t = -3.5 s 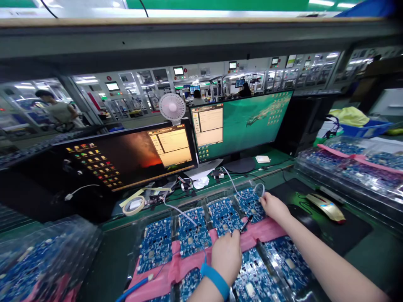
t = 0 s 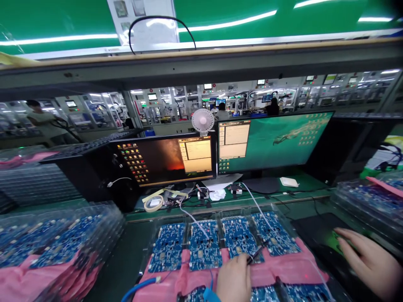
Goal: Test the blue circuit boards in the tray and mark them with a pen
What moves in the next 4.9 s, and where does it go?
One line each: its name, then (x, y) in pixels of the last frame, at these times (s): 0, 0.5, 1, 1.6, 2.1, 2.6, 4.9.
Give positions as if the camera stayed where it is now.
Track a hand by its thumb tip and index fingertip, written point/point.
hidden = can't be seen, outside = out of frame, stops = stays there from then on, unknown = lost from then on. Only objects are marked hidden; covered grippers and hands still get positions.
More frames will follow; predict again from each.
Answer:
black marker pen: (257, 253) (251, 277) outside (220, 258) (239, 261) (236, 278) outside

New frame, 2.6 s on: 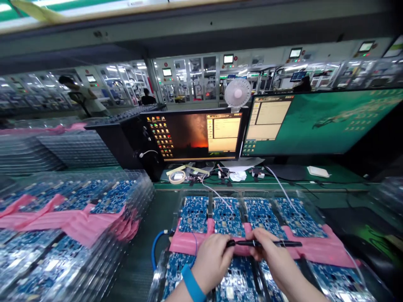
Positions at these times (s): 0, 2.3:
black marker pen: (266, 243) (313, 290)
left hand: (231, 248)/(234, 244) (236, 214)/(232, 216)
right hand: (253, 229)/(248, 239) (300, 272)/(277, 263)

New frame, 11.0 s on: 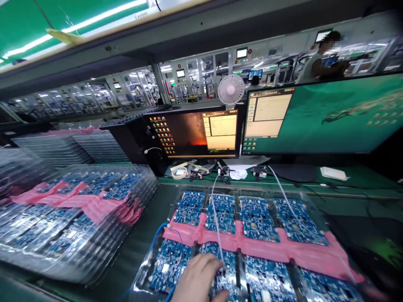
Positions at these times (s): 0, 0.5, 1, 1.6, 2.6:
left hand: (224, 294)/(225, 268) outside outside outside outside

